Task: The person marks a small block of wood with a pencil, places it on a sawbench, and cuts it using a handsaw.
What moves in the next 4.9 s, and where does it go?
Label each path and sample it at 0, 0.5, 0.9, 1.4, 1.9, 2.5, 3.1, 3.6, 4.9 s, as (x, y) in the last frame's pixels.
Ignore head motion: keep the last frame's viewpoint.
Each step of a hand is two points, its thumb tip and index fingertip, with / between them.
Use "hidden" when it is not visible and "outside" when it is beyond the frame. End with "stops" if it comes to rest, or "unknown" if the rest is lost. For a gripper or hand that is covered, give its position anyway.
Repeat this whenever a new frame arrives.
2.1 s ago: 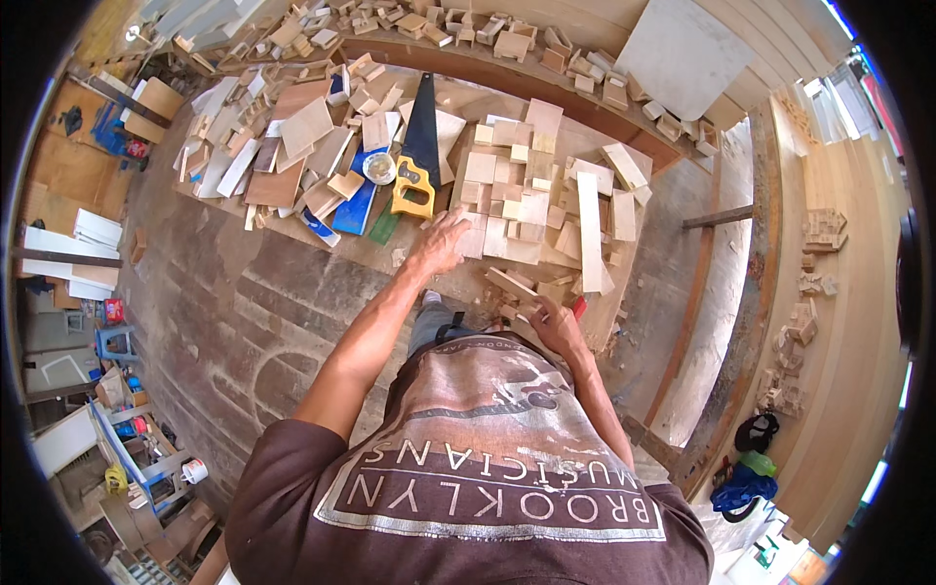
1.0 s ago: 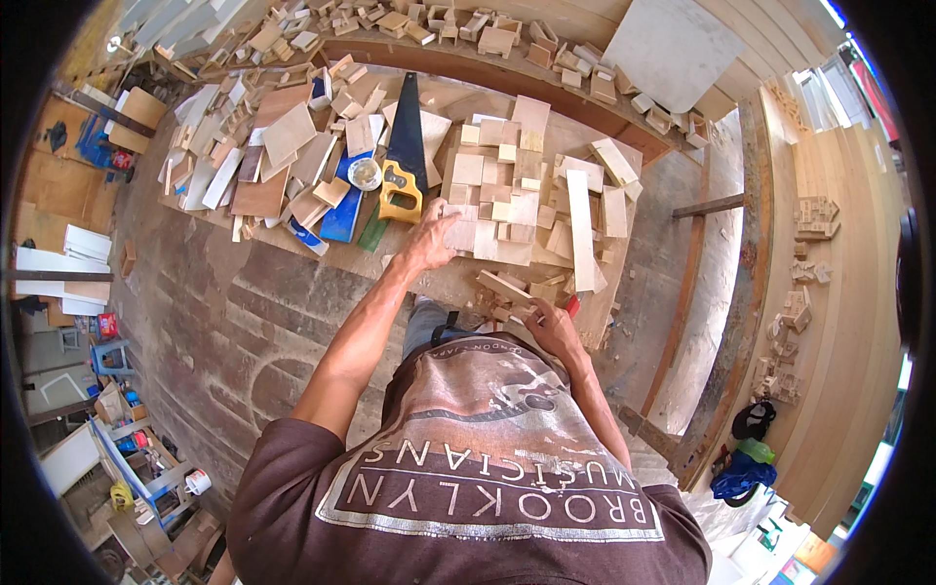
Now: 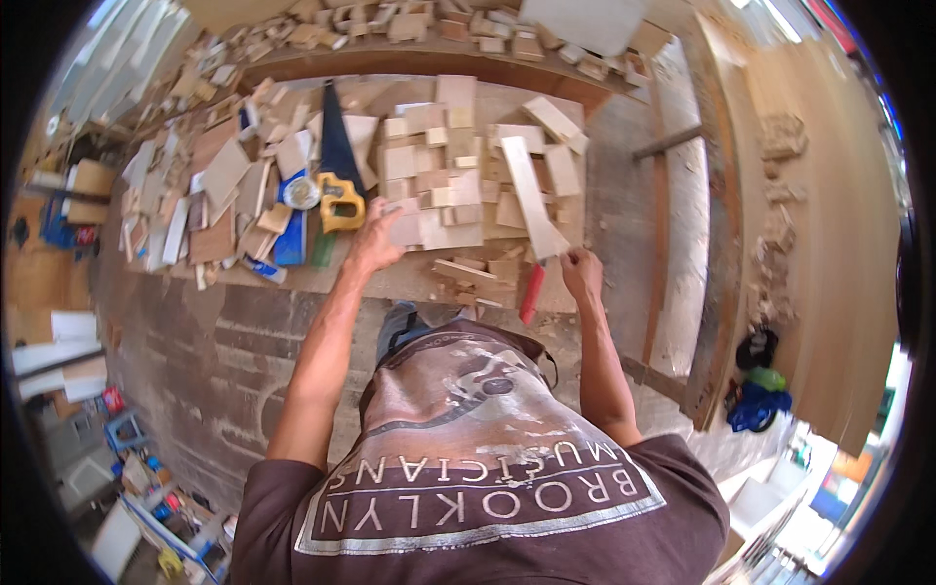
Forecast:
black pencil: hidden (451, 223) (391, 205) hidden hidden (378, 195) (380, 192) hidden (419, 236)
left hand: (405, 249)/(403, 210) (405, 249)/(405, 212) (399, 245)/(395, 221) (353, 230)/(356, 207) (386, 227)/(385, 221) (381, 211)/(385, 195) (379, 219)/(382, 207) (384, 234)/(383, 206) (410, 257)/(404, 260)
right hand: (564, 254)/(569, 254) (439, 224)/(440, 219) (392, 189)/(397, 191) (371, 234)/(375, 231) (405, 284)/(418, 282) (428, 280)/(436, 268) (431, 279)/(441, 271) (430, 281)/(439, 271) (412, 255)/(412, 239)

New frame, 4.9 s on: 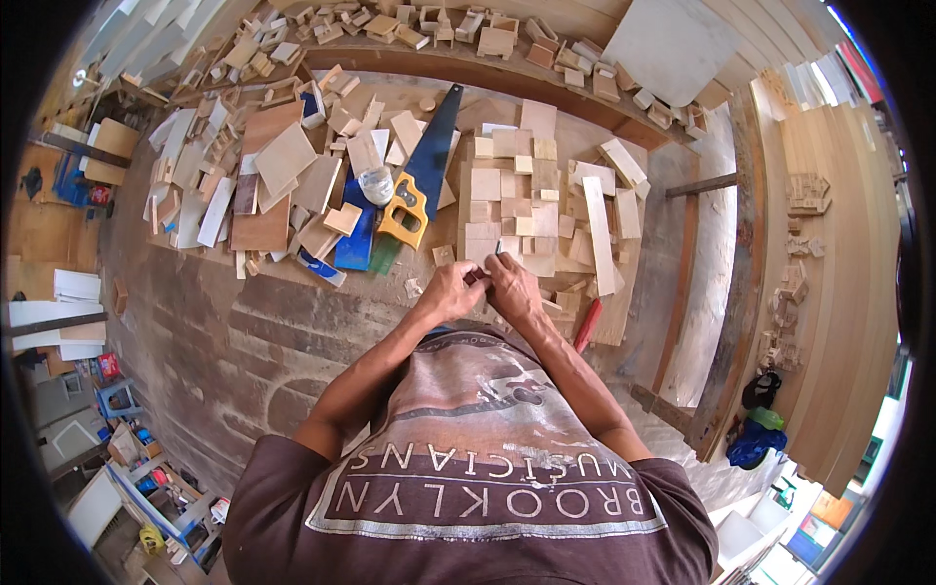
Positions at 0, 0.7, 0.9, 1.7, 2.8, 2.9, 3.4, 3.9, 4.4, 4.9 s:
black pencil: (494, 260) (500, 269) (497, 272) (491, 284) (483, 275) (485, 275) (529, 262) (518, 251) stops
left hand: (487, 281)/(478, 281) (481, 241)/(460, 236) (479, 241)/(461, 236) (465, 252)/(459, 255) (453, 239)/(450, 244) (455, 237)/(452, 242) (464, 239)/(452, 245) stops
right hand: (485, 277)/(487, 262) (489, 274)/(495, 251) (487, 276)/(491, 253) (486, 289)/(483, 268) (479, 279)/(476, 255) (478, 279)/(476, 255) (510, 246)/(507, 245) (498, 241)/(498, 242) stops

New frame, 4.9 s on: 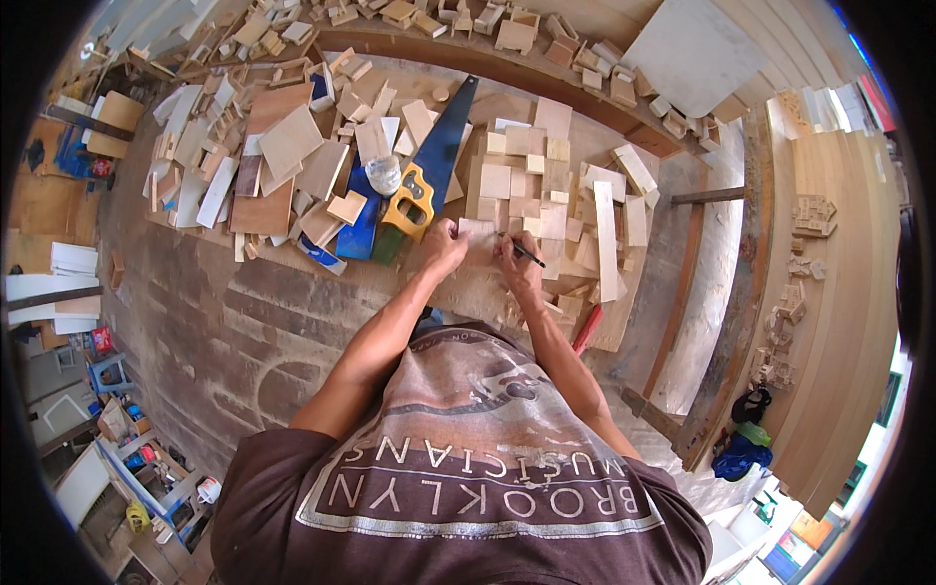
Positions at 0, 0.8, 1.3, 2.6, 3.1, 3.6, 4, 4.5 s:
black pencil: (524, 252) (546, 268) (546, 266) (520, 243) (518, 242) (550, 248) (597, 284) (538, 301)
right hand: (505, 236)/(505, 240) (531, 255)/(528, 258) (528, 254)/(525, 254) (502, 232)/(506, 232) (504, 232)/(507, 231) (530, 230)/(527, 232) (590, 274)/(579, 285) (536, 311)/(544, 296)

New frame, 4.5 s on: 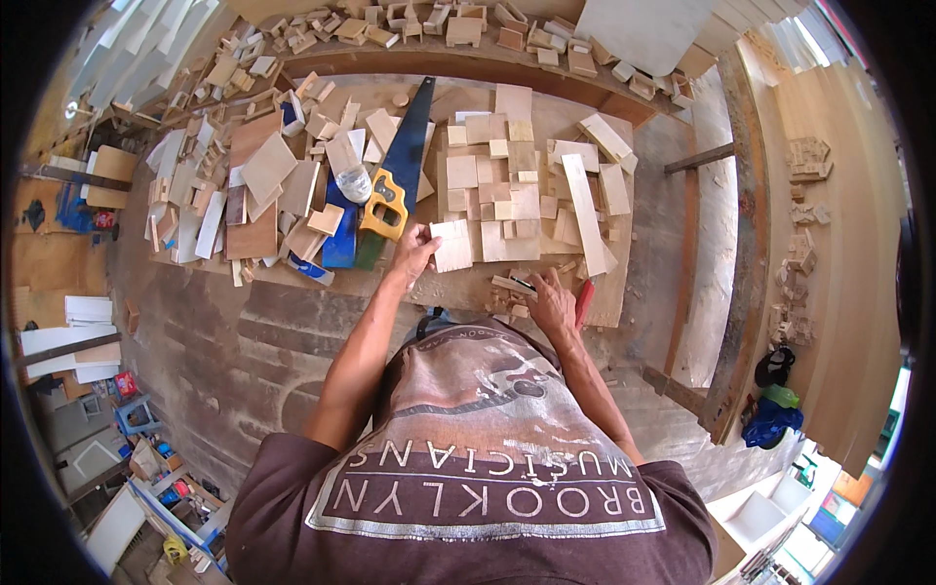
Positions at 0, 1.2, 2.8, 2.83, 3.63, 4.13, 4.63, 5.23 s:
black pencil: (526, 285) (529, 276) (474, 290) (474, 291) (474, 299) (472, 299) (481, 247) (466, 243)
small flat wood block: (450, 246) (444, 229) (429, 216) (429, 216) (429, 223) (429, 222) (432, 217) (426, 213)
long pale wood strip: (585, 214) (500, 233) (439, 258) (439, 258) (439, 267) (440, 266) (458, 280) (449, 282)
left hand: (440, 238)/(435, 233) (421, 222)/(426, 203) (402, 217)/(402, 197) (402, 218)/(402, 198) (398, 224)/(400, 203) (401, 223)/(402, 203) (407, 227)/(409, 207) (399, 225)/(404, 205)
right hand: (526, 295)/(532, 279) (515, 274)/(532, 243) (461, 302)/(474, 257) (461, 302)/(473, 257) (461, 311)/(471, 265) (463, 309)/(475, 266) (460, 225)/(453, 222) (438, 233)/(439, 226)

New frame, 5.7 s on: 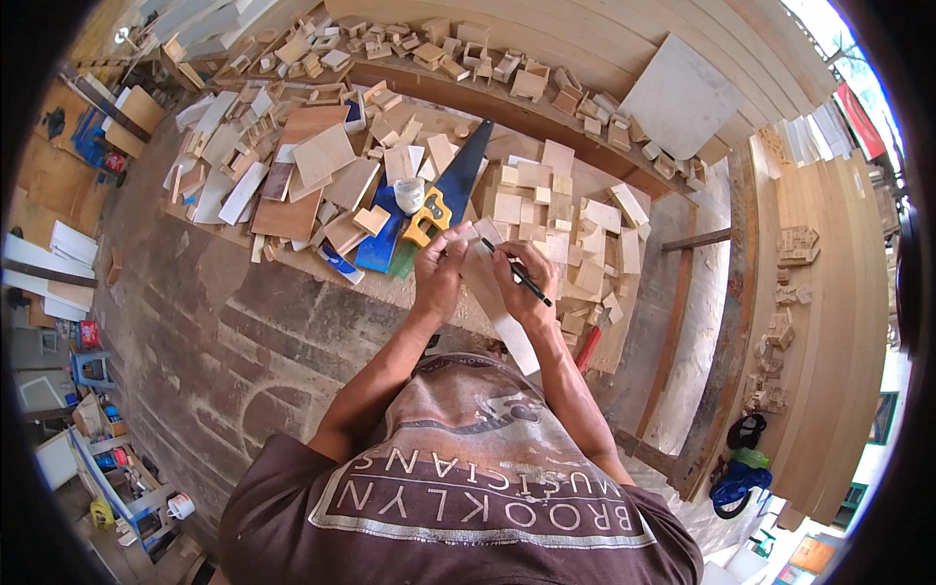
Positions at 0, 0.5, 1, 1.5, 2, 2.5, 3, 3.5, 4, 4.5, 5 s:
black pencil: (518, 272) (524, 288) (532, 296) (541, 295) (542, 292) (542, 294) (550, 310) (549, 307) (546, 302) (524, 302) (519, 299)
small flat wood block: (487, 234) (488, 234) (482, 253) (482, 233) (489, 233) (492, 234) (474, 230) (493, 252) (501, 248) (516, 224) (512, 217)
long pale wood strip: (496, 301) (496, 281) (509, 273) (523, 284) (526, 283) (527, 285) (532, 280) (533, 280) (537, 274) (501, 278) (497, 276)
left hand: (467, 241)/(469, 222) (456, 235)/(454, 212) (465, 232)/(498, 224) (472, 234)/(471, 214) (485, 251)/(475, 211) (485, 250)/(476, 210) (472, 236)/(462, 209) (485, 242)/(479, 228) (498, 244)/(499, 220) (488, 237)/(483, 206) (481, 233)/(476, 206)
right hand: (498, 254)/(499, 246) (499, 288)/(520, 248) (496, 297)/(523, 253) (521, 309)/(532, 261) (524, 307)/(534, 259) (524, 309)/(535, 262) (525, 304)/(551, 264) (525, 308)/(555, 276) (518, 301)/(553, 270) (495, 308)/(524, 269) (492, 305)/(520, 266)

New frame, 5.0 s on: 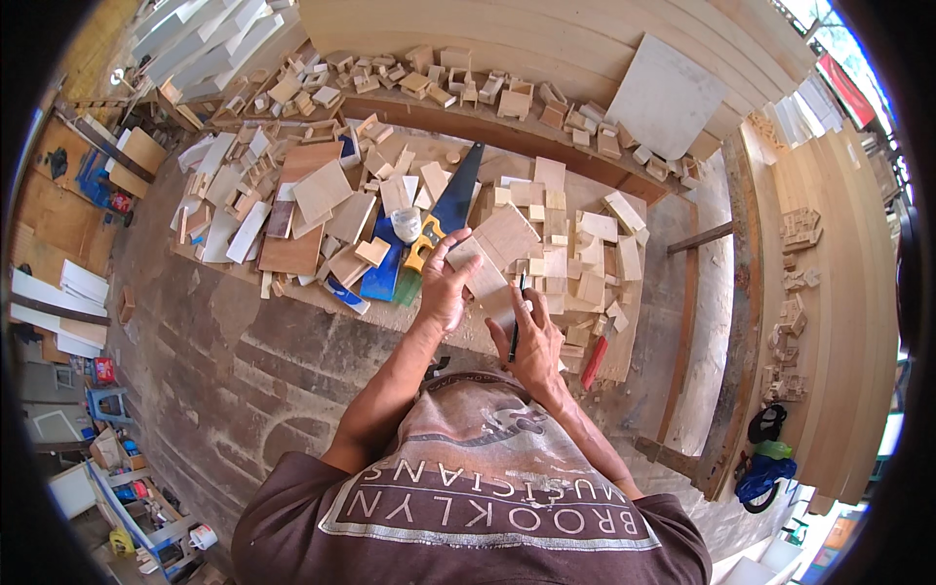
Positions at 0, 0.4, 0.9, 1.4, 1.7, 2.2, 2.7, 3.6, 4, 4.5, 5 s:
black pencil: (518, 317) (518, 318) (519, 317) (519, 316) (518, 317) (518, 319) (520, 320) (522, 320) (523, 319) (529, 303) (527, 297)
long pale wood strip: (494, 297) (498, 297) (498, 296) (499, 296) (497, 296) (497, 298) (498, 299) (503, 296) (502, 297) (507, 309) (509, 315)
right hand: (493, 325)/(516, 285) (494, 324)/(518, 284) (496, 322)/(519, 284) (497, 322)/(520, 284) (495, 324)/(518, 287) (495, 325)/(518, 288) (497, 325)/(520, 287) (500, 324)/(524, 285) (500, 322)/(523, 283) (520, 294)/(523, 275) (513, 287)/(514, 274)

